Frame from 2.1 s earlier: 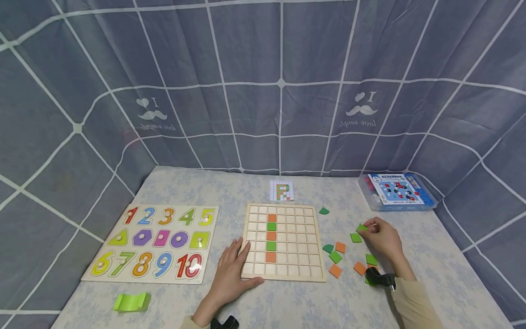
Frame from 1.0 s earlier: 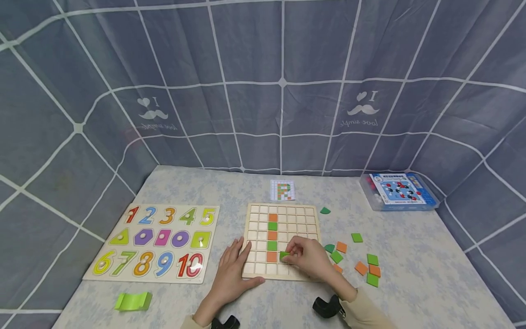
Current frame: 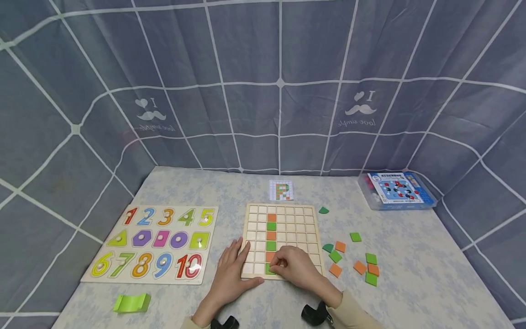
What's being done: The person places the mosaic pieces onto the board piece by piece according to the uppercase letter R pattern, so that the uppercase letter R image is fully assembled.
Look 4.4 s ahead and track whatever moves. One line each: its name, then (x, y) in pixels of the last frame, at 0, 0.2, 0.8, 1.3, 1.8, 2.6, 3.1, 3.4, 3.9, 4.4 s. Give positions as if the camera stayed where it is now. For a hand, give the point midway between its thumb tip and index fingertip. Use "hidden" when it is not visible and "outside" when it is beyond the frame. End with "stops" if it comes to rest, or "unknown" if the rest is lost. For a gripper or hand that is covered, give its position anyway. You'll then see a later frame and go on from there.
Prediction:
right hand: (268, 271) (268, 271) (273, 265) (304, 237) (336, 225) (348, 229) (350, 234) stops

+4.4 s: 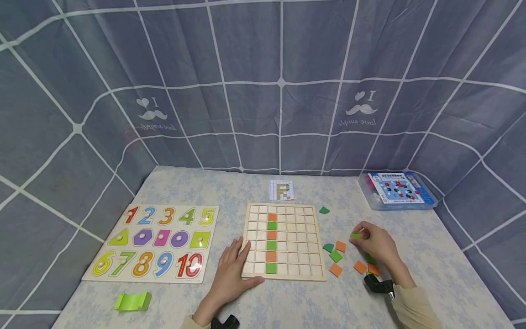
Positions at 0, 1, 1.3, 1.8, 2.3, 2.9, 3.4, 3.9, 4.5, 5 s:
light green square tile: (357, 236) (284, 216) stops
right hand: (350, 238) (281, 218) (278, 217) (278, 217) (279, 217) (305, 215) (334, 222) (339, 233) (337, 242) (337, 245)

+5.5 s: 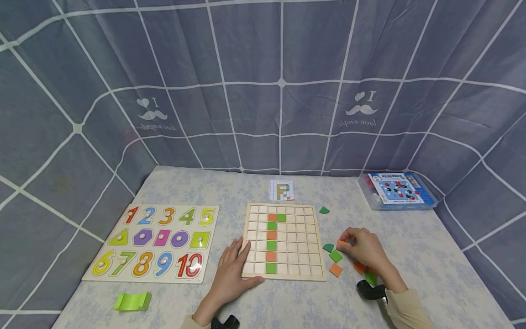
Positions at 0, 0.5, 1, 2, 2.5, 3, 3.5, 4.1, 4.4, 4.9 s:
orange square tile: (342, 242) (339, 241) (311, 222) (291, 216) stops
right hand: (337, 246) (334, 242) (305, 222) (287, 217) (287, 219) (290, 220) (310, 222) (324, 232) (326, 237) (325, 243)

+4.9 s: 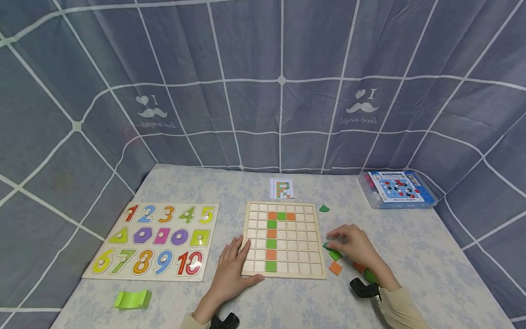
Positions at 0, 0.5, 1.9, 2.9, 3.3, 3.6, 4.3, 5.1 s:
dark green quarter-circle tile: (327, 246) (328, 244) (317, 223) (300, 217) stops
right hand: (325, 242) (324, 247) (314, 224) (296, 217) (296, 218) (297, 218) (312, 220) (330, 239)

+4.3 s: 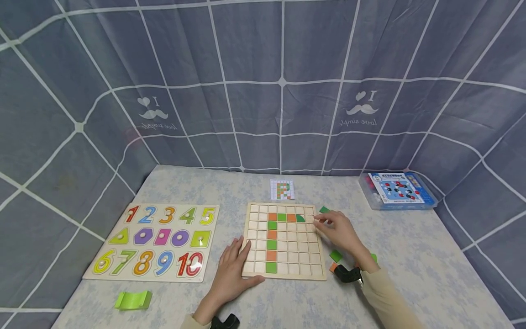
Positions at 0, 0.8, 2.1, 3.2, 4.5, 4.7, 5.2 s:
light green square tile: (336, 256) (336, 256) (335, 254) (321, 235) (301, 226) stops
right hand: (312, 222) (330, 240) (330, 255) (316, 237) (299, 226) (299, 227) (302, 221)

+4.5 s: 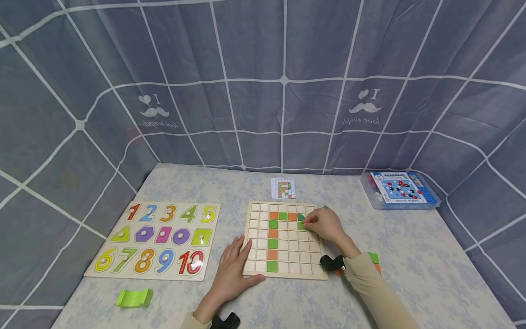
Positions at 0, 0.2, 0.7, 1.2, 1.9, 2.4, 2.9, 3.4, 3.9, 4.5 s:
dark green quarter-circle tile: (326, 210) (326, 210) (326, 210) (326, 210) (325, 209) (325, 207) (324, 209) (310, 223) (303, 235) (303, 235)
right hand: (300, 226) (300, 226) (303, 220) (315, 210) (322, 208) (323, 208) (323, 209) (310, 223) (300, 234) (300, 235)

